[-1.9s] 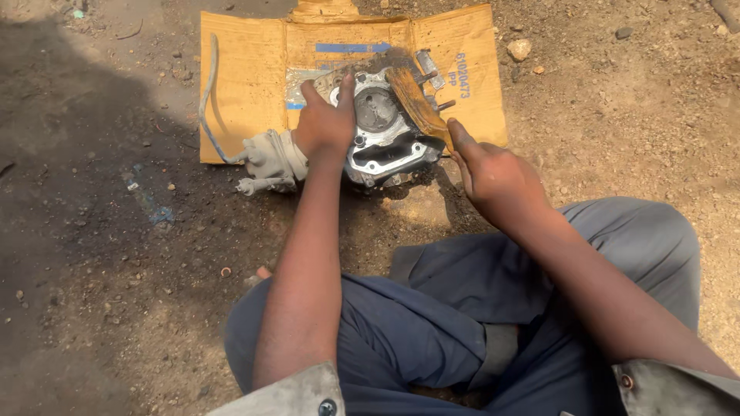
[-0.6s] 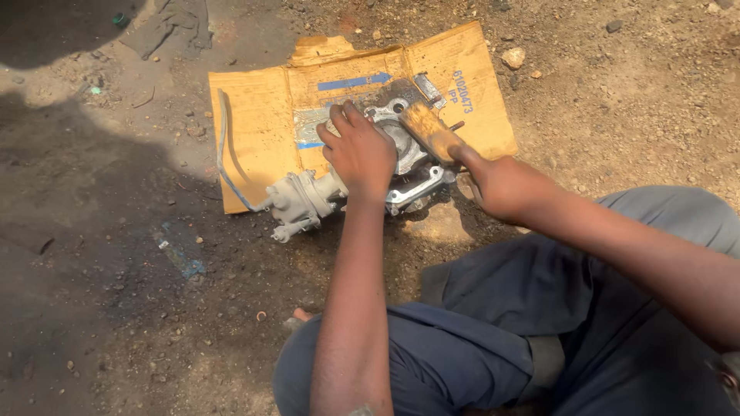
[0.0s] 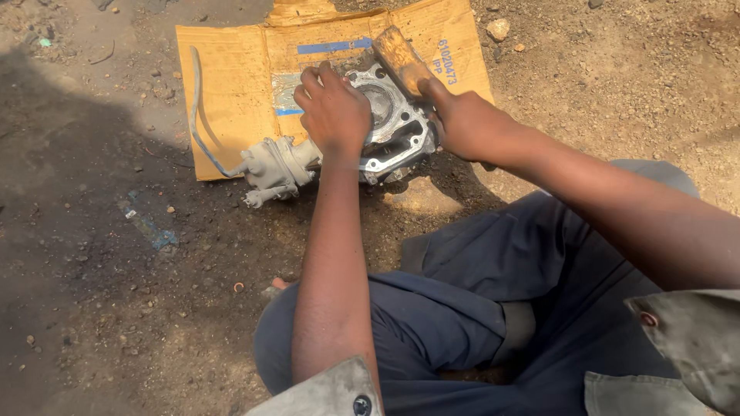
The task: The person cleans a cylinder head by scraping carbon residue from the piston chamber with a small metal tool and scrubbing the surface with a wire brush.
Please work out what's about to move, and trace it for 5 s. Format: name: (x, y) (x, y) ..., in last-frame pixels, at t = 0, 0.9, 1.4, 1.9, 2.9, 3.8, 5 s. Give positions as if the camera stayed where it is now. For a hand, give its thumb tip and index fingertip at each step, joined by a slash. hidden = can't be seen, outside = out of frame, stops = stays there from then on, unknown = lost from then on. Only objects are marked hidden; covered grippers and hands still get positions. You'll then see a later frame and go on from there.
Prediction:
metal cylinder head with attached carburetor and hose: (379, 121) (379, 111) (392, 122) (389, 115) (395, 118) (391, 117) (394, 122)
wooden-handled wire brush: (409, 69) (443, 110) (444, 86) (438, 66) (427, 74) (387, 24) (400, 40)
left hand: (352, 82)/(326, 67) (342, 66)/(330, 73) (345, 76)/(332, 79) (347, 71)/(335, 69) (363, 58)/(351, 65) stops
right hand: (448, 129)/(440, 100) (458, 136)/(449, 105) (462, 126)/(450, 98) (472, 94)/(460, 70) (431, 96)/(422, 65) (434, 80)/(423, 44) (422, 75)/(422, 47)

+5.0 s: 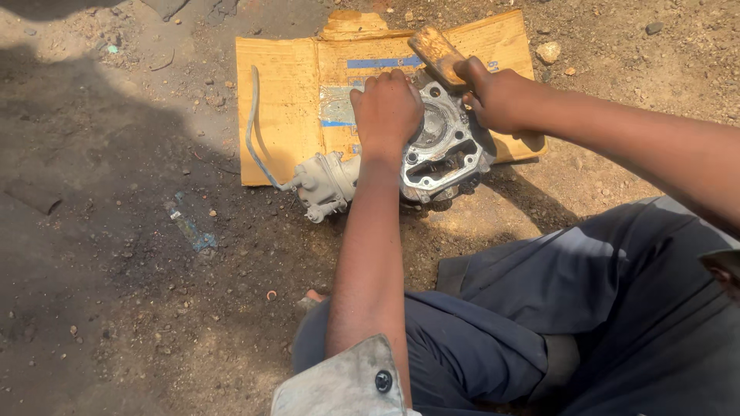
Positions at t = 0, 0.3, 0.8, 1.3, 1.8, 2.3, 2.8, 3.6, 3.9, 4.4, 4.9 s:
metal cylinder head with attached carburetor and hose: (430, 141) (429, 135) (436, 136) (429, 137) (427, 135) (448, 134) (439, 128) (429, 127) (430, 125) (429, 122) (422, 133)
wooden-handled wire brush: (445, 61) (477, 102) (476, 85) (501, 74) (507, 82) (511, 81) (521, 45) (515, 157) (487, 91) (505, 138) (470, 118)
left hand: (406, 80)/(399, 83) (410, 81)/(400, 86) (411, 84)/(402, 87) (413, 76)/(405, 85) (450, 87)/(441, 80) (499, 115)/(477, 89) (437, 139)/(408, 100) (462, 182)/(423, 117) (435, 162)/(430, 122) (456, 189)/(422, 127) (447, 180)/(423, 127)
right hand: (465, 97)/(466, 69) (494, 139)/(487, 102) (493, 116)/(484, 82) (521, 114)/(533, 84) (540, 103)/(542, 90) (533, 103)/(537, 96) (546, 81)/(542, 61) (538, 200)/(531, 163) (520, 160)/(511, 128) (542, 184)/(509, 136) (538, 157)/(492, 119)

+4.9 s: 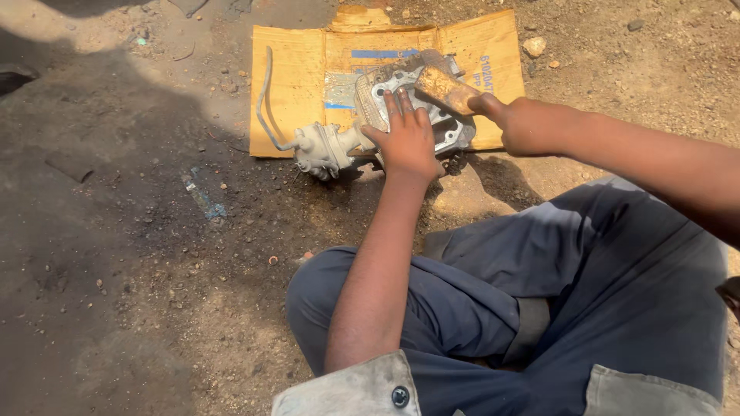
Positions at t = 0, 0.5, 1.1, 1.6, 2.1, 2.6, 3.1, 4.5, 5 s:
metal cylinder head with attached carburetor and hose: (414, 113) (415, 110) (421, 113) (422, 105) (425, 104) (428, 104) (426, 109) (429, 94) (428, 96)
wooden-handled wire brush: (456, 96) (480, 113) (430, 93) (436, 113) (470, 108) (485, 90) (479, 28) (482, 1) outside
left hand: (437, 157)/(415, 107) (442, 166)/(413, 110) (421, 142)/(368, 116) (417, 151)/(377, 128) (387, 129)/(378, 126) (390, 138)/(381, 129) (393, 148)/(370, 121) (400, 106)/(380, 103) (401, 110)/(371, 97)
right hand: (517, 130)/(475, 97) (536, 145)/(507, 111) (467, 129)/(458, 107) (457, 135)/(455, 111) (491, 129)/(477, 103) (510, 125)/(518, 85) (492, 77)/(499, 68) (444, 11)/(460, 7) outside/(473, 5)

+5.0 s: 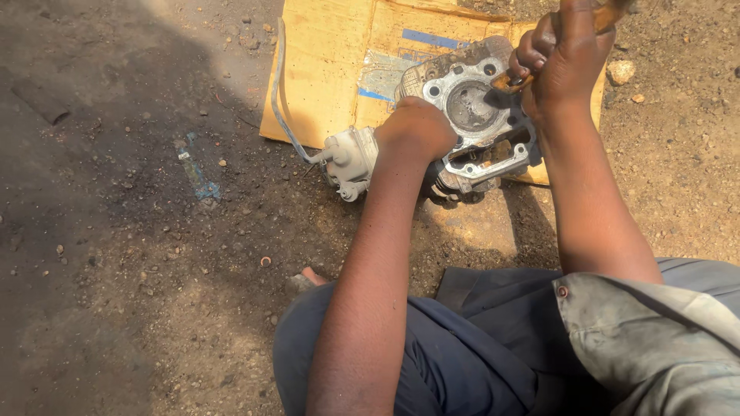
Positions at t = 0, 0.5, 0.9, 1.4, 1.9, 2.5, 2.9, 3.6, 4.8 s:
wooden-handled wire brush: (590, 23) (561, 27) (575, 40) (566, 27) (595, 21) (586, 29) (568, 39) (553, 51) (543, 86)
left hand: (437, 131)/(404, 104) (439, 133)/(396, 105) (440, 133)/(399, 105) (437, 134)/(395, 108) (442, 131)/(397, 103) (444, 131)/(399, 103) (440, 136)/(399, 109) (444, 123)/(401, 97) (419, 83)/(403, 79)
right hand: outside/(568, 28) outside/(566, 40) (546, 9)/(542, 42) (555, 4)/(544, 53) (556, 2)/(550, 52) (550, 11)/(548, 43) (570, 1)/(556, 44) (533, 33)/(529, 61) (557, 132)/(579, 147)

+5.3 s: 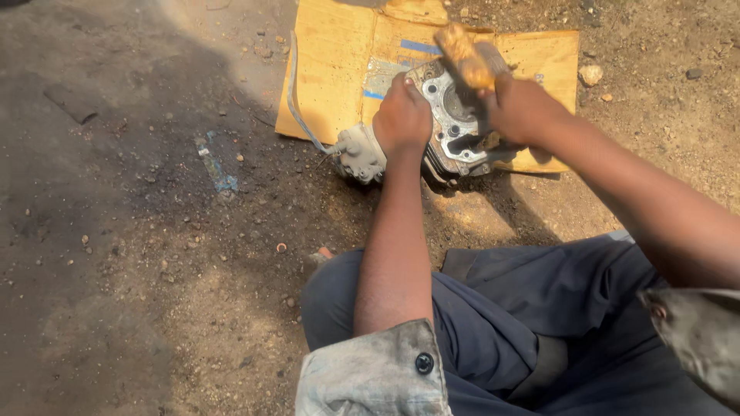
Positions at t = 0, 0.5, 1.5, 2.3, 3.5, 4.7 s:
metal cylinder head with attached carburetor and hose: (458, 118) (467, 115) (475, 113) (461, 119) (474, 117) (466, 114)
wooden-handled wire brush: (471, 66) (492, 115) (515, 125) (506, 116) (578, 76) (644, 123)
left hand: (412, 84)/(406, 75) (409, 84)/(403, 72) (416, 75)/(410, 66) (411, 86)/(401, 74) (440, 73)/(421, 53) (508, 147)/(497, 117)
right hand: (492, 98)/(510, 105) (507, 110)/(529, 112) (538, 118)/(561, 112) (516, 139)/(538, 138) (582, 129)/(596, 101) (611, 157)/(638, 129)

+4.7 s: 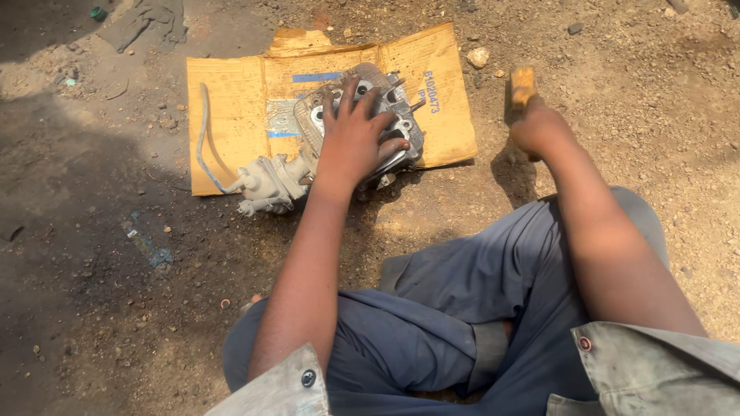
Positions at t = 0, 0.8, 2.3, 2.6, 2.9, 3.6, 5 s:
wooden-handled wire brush: (523, 95) (490, 155) stops
small flat metal scraper: hidden (426, 92) hidden (417, 78) (409, 88) (405, 90) (428, 59)
left hand: (406, 149)/(391, 124) (406, 133)/(387, 111) (398, 123)/(371, 84) (401, 122)/(372, 84) (402, 130)/(371, 83) (398, 136)/(368, 86) (390, 141)/(366, 88)
right hand: (514, 130)/(533, 98) (432, 101)/(427, 85) unknown

